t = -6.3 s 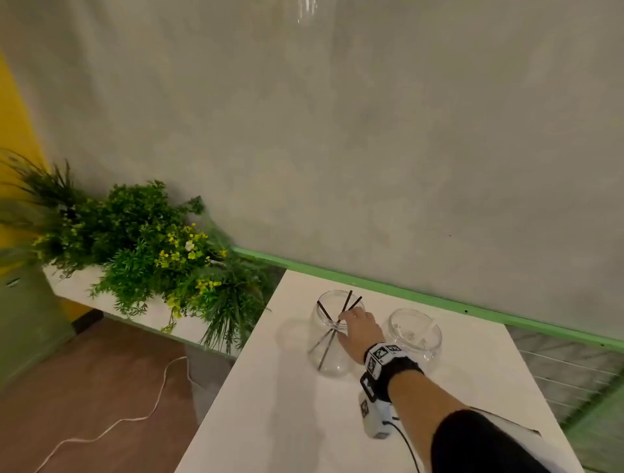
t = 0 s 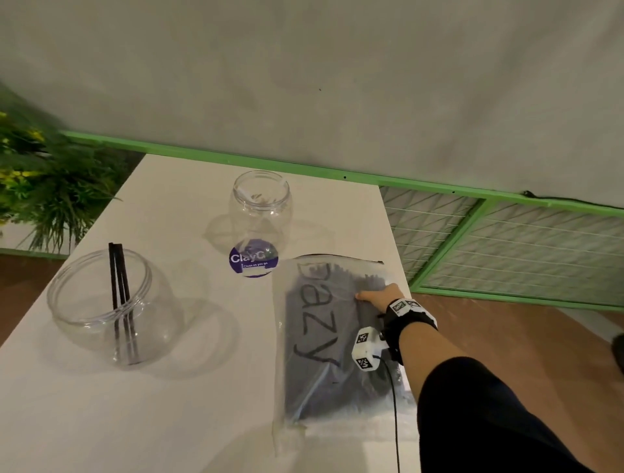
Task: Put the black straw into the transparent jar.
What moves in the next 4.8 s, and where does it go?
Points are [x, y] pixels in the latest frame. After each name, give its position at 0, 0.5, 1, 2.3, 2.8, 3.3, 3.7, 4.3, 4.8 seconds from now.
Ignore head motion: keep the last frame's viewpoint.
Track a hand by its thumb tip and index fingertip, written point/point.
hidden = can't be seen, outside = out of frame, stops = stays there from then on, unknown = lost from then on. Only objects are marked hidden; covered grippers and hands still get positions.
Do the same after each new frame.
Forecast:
frosted Dazy zip bag: hidden hidden [261, 314] [34, 354] [21, 361] [32, 382] [100, 349] [74, 343] [105, 344]
bundle of black straws: hidden hidden [265, 342] [33, 391] [13, 395] [27, 403] [87, 379] [63, 382] [95, 375]

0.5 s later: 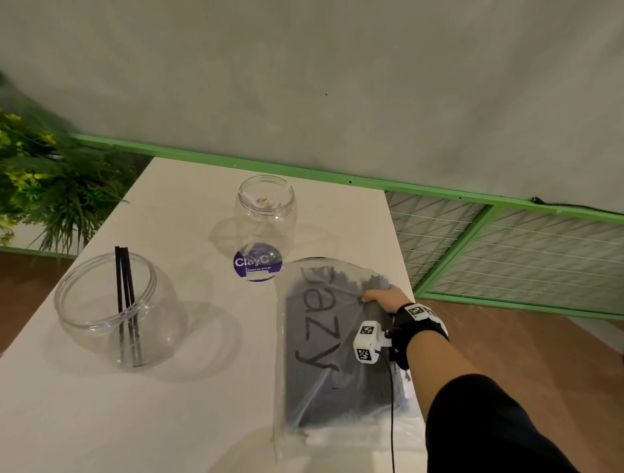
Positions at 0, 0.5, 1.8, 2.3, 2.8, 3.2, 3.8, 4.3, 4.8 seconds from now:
frosted Dazy zip bag: hidden [263, 321] [38, 358] [25, 365] [35, 387] [103, 354] [77, 348] [108, 349] [90, 358]
bundle of black straws: hidden [266, 350] [37, 395] [17, 399] [30, 407] [90, 383] [66, 386] [97, 380] [84, 379]

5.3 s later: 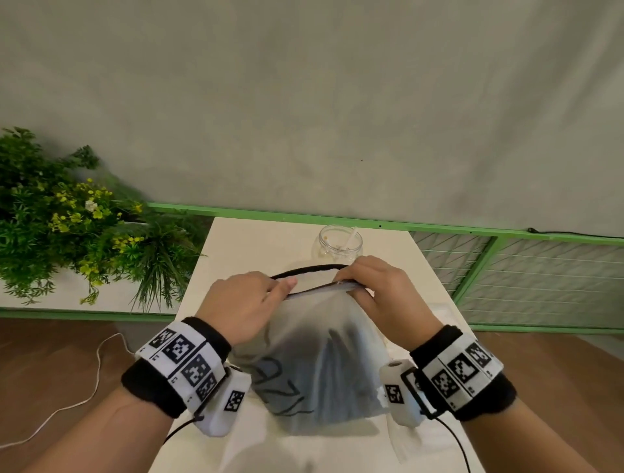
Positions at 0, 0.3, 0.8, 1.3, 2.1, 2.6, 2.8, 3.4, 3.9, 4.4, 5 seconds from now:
frosted Dazy zip bag: [314, 356] [316, 364] [322, 372] [318, 374] [312, 379] [313, 376] [316, 384] [318, 431] [328, 416] [317, 385] [316, 403]
bundle of black straws: [317, 371] [297, 327] [310, 332] [296, 338] [305, 342] [305, 343] [310, 353] [321, 399] [323, 386] [316, 344] [321, 345]
left hand: [296, 276]/[279, 306] [286, 301]/[282, 274] [273, 300]/[297, 274] [271, 297]/[289, 273] [290, 343]/[289, 290] [280, 303]/[271, 325] [280, 306]/[281, 319] [334, 417]/[328, 349] [327, 460]/[326, 356] [297, 364]/[284, 359] [332, 377]/[307, 337]
right hand: [350, 283]/[335, 281] [347, 287]/[344, 309] [369, 318]/[350, 333] [356, 326]/[347, 316] [343, 370]/[345, 347] [359, 361]/[365, 366] [345, 365]/[358, 365] [357, 370]/[333, 352] [363, 345]/[344, 337] [332, 369]/[334, 333] [329, 387]/[331, 388]

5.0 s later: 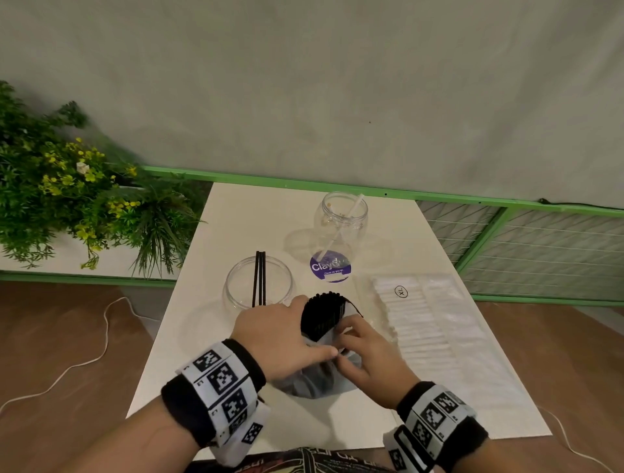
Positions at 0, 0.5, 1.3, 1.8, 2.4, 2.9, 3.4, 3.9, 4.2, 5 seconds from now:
frosted Dazy zip bag: [317, 371] [315, 366] [310, 365] [318, 362] [307, 360] [312, 364] [314, 369] [313, 368] [311, 368] [309, 375]
left hand: [334, 346]/[309, 306] [308, 319]/[297, 318] [296, 310]/[290, 312] [300, 313]/[283, 323] [292, 333]/[290, 317] [284, 323]/[279, 328] [292, 311]/[298, 306] [309, 322]/[299, 330] [299, 349]/[296, 319] [302, 351]/[293, 336]
right hand: [330, 355]/[332, 356] [316, 337]/[330, 303] [322, 318]/[326, 286] [363, 312]/[362, 280] [310, 346]/[320, 300] [318, 356]/[323, 303] [319, 355]/[324, 302] [323, 352]/[325, 299] [329, 350]/[325, 343] [315, 352]/[318, 323]

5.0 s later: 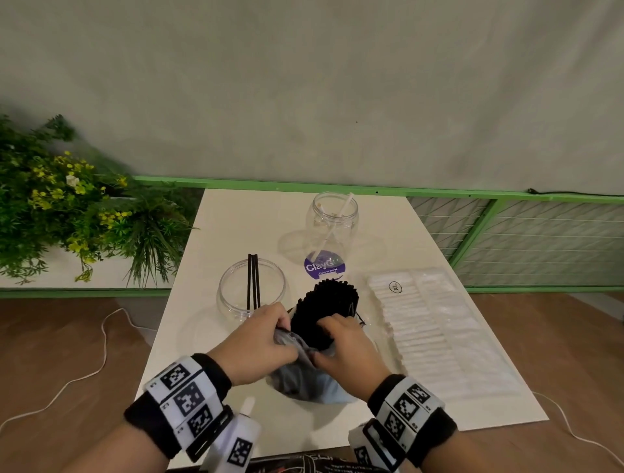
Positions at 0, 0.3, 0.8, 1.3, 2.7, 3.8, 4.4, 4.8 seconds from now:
frosted Dazy zip bag: [304, 373] [307, 377] [315, 379] [319, 374] [306, 361] [312, 366] [315, 370] [316, 373]
left hand: [296, 350]/[286, 335] [297, 344]/[288, 333] [301, 343]/[321, 293] [299, 339]/[310, 288] [277, 350]/[279, 338] [317, 350]/[300, 312] [293, 346]/[306, 348] [305, 345]/[315, 328]
right hand: [310, 351]/[312, 322] [309, 350]/[313, 331] [330, 331]/[327, 302] [349, 326]/[345, 300] [331, 362]/[331, 360] [320, 372]/[325, 365] [330, 352]/[330, 332] [320, 358]/[325, 340]

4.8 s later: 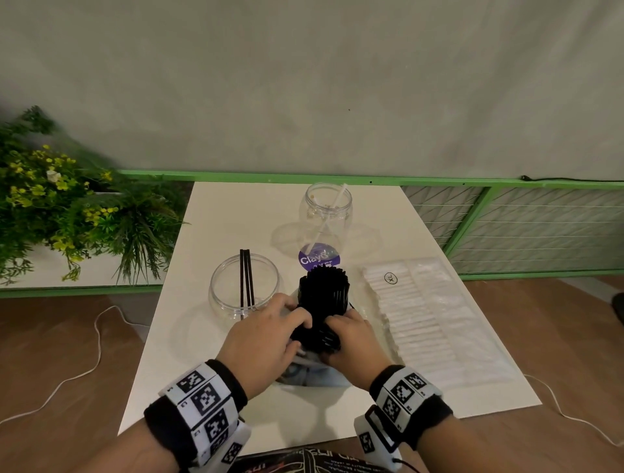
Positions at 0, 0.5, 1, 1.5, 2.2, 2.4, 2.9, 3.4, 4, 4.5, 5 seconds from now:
frosted Dazy zip bag: [312, 369] [318, 365] [322, 364] [323, 362] [306, 367] [311, 364] [308, 364] [313, 358] [315, 371] [312, 371] [320, 363]
left hand: [301, 341]/[310, 325] [301, 341]/[308, 304] [300, 341]/[307, 303] [298, 339]/[306, 297] [294, 342]/[304, 293] [294, 341]/[304, 292] [299, 343]/[307, 298] [284, 352]/[311, 331] [299, 352]/[310, 320] [296, 349]/[313, 311] [300, 342]/[308, 305]
right hand: [316, 353]/[321, 335] [343, 317]/[354, 284] [350, 301]/[338, 276] [357, 302]/[348, 278] [305, 341]/[313, 334] [330, 316]/[329, 315] [311, 403]/[312, 346] [335, 362]/[332, 358] [332, 352]/[328, 323] [322, 351]/[321, 335] [343, 302]/[340, 273]

